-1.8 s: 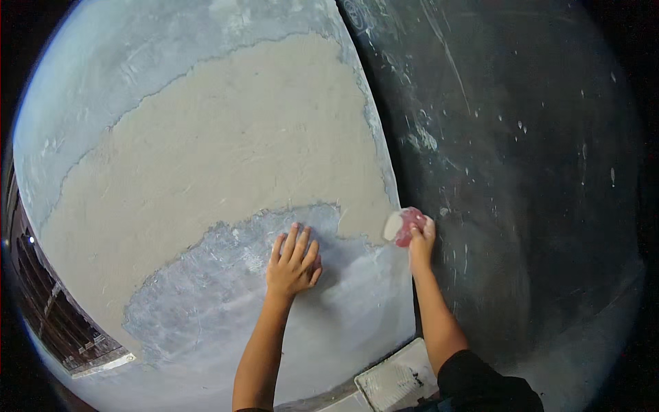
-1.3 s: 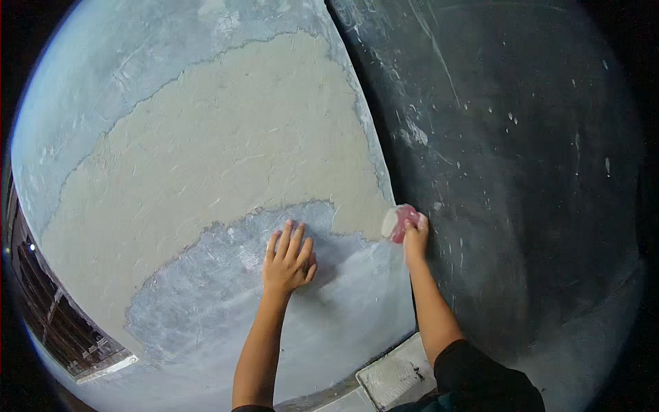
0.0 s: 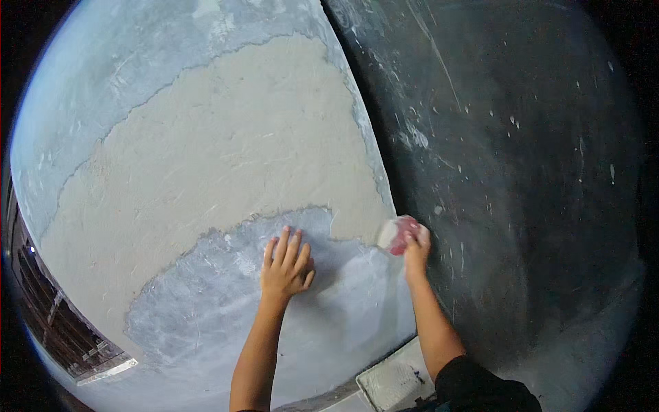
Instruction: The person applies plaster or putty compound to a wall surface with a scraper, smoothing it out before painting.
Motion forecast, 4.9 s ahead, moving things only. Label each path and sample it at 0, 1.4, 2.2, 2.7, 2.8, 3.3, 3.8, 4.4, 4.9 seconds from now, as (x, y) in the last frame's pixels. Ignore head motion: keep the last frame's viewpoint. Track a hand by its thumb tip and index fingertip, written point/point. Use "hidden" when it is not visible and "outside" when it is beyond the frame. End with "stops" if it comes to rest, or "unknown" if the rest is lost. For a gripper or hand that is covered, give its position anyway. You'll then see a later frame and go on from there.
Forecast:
pink plastic putty scraper: (399, 235) (412, 331) (422, 367) (417, 371) (417, 370) (413, 367) (416, 368) (397, 385) (374, 347)
left hand: (309, 267)/(307, 244) (344, 328)/(348, 316) (366, 402)/(367, 394) (376, 409)/(377, 402) (376, 410)/(377, 402) outside/(377, 407) outside/(376, 408) outside/(369, 406) (339, 374)/(339, 361)
right hand: (404, 234)/(410, 225) (420, 332)/(422, 324) (424, 366)/(426, 361) (417, 371)/(420, 367) (418, 370)/(421, 366) (414, 367)/(417, 364) (415, 365)/(417, 363) (402, 380)/(403, 378) (384, 349)/(380, 341)

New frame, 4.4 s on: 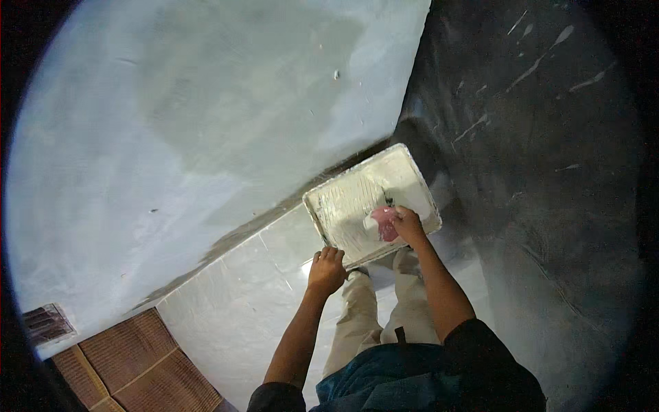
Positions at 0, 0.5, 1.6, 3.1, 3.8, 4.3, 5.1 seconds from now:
pink plastic putty scraper: (383, 222) (357, 173) hidden hidden hidden hidden hidden
left hand: (340, 266)/(342, 254) (296, 219)/(296, 197) unknown
right hand: (391, 218)/(392, 213) (373, 181)/(368, 162) unknown

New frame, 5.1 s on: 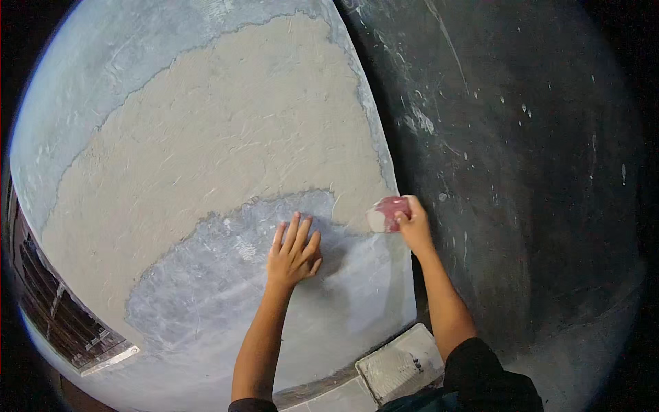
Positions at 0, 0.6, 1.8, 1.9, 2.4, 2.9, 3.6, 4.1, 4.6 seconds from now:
pink plastic putty scraper: (389, 214) (375, 220) (388, 240) (378, 233) (390, 239) (390, 241) (398, 222) (396, 231) (381, 229)
right hand: (396, 216)/(398, 203) (385, 221)/(389, 208) (389, 243)/(397, 228) (385, 240)/(393, 224) (392, 242)/(398, 230) (392, 242)/(399, 230) (399, 226)/(405, 213) (398, 233)/(405, 220) (390, 233)/(397, 220)

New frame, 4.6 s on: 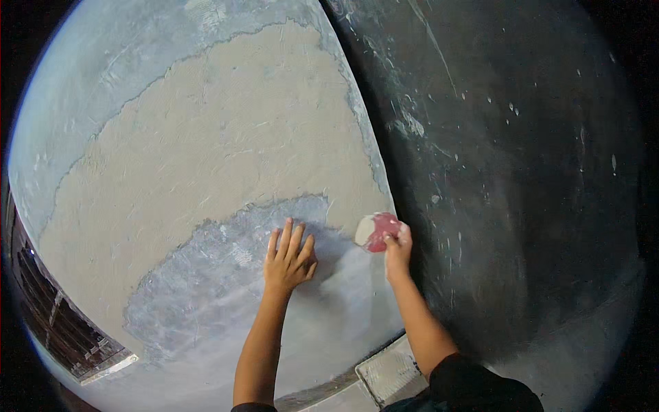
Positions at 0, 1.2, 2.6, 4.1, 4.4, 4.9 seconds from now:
pink plastic putty scraper: (378, 232) (382, 238) (414, 323) (426, 347) (426, 345) (431, 349)
left hand: (310, 258)/(311, 238) (310, 259)/(311, 237) (357, 337)/(361, 324) (402, 402)/(401, 391) stops
right hand: (387, 236)/(394, 222) (386, 244)/(392, 231) (421, 322)/(421, 317) (427, 346)/(426, 342) (428, 346)/(428, 342) (432, 348)/(433, 345)

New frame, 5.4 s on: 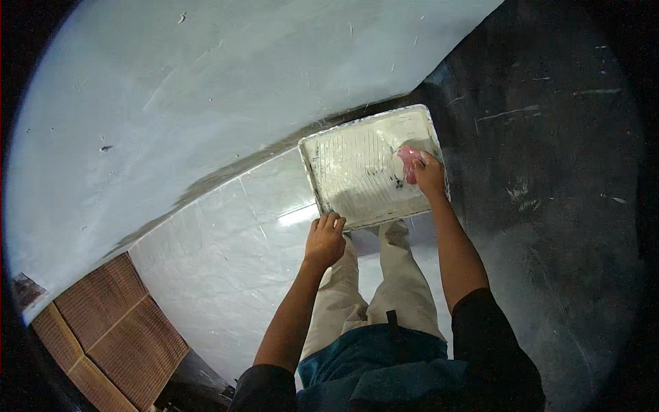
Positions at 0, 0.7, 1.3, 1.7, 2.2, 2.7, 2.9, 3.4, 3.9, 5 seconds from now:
pink plastic putty scraper: (409, 163) (406, 170) (399, 181) (377, 186) (373, 168) (368, 128) (373, 129) (374, 313) outside (91, 280)
left hand: (340, 238)/(343, 221) (340, 237)/(343, 220) (339, 239)/(342, 222) (337, 237)/(340, 221) (321, 222)/(324, 201) (285, 181)/(288, 150) (275, 175)/(281, 146) (161, 249)/(138, 251) (90, 244)/(47, 256) (88, 253)/(43, 264)
right hand: (414, 161)/(418, 155) (413, 166)/(418, 158) (405, 177)/(407, 168) (383, 182)/(385, 173) (383, 166)/(378, 156) (387, 145)/(386, 117) (395, 146)/(399, 119) (376, 338)/(418, 293) outside (148, 247)/(86, 298)

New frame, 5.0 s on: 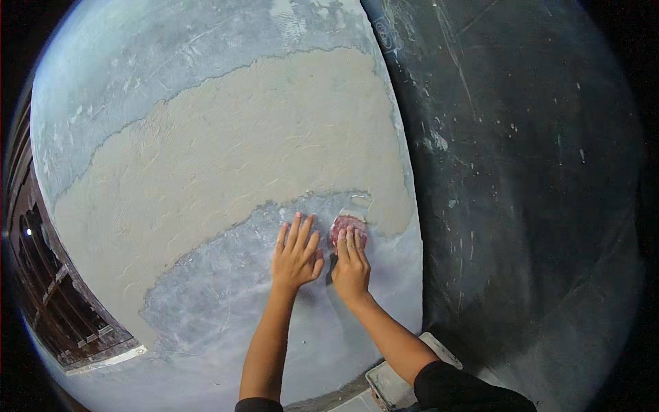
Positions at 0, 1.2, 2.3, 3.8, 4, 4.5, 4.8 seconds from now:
pink plastic putty scraper: (349, 229) (370, 187) (371, 187) (382, 178) (373, 187) (389, 184) (390, 183)
left hand: (319, 253)/(316, 233) (328, 240)/(334, 223) stops
right hand: (344, 254)/(346, 230) (385, 179)/(378, 162) (391, 177)/(388, 160) (391, 179)/(389, 162) (388, 181)/(387, 165) (396, 180)/(397, 167) (397, 179)/(398, 165)

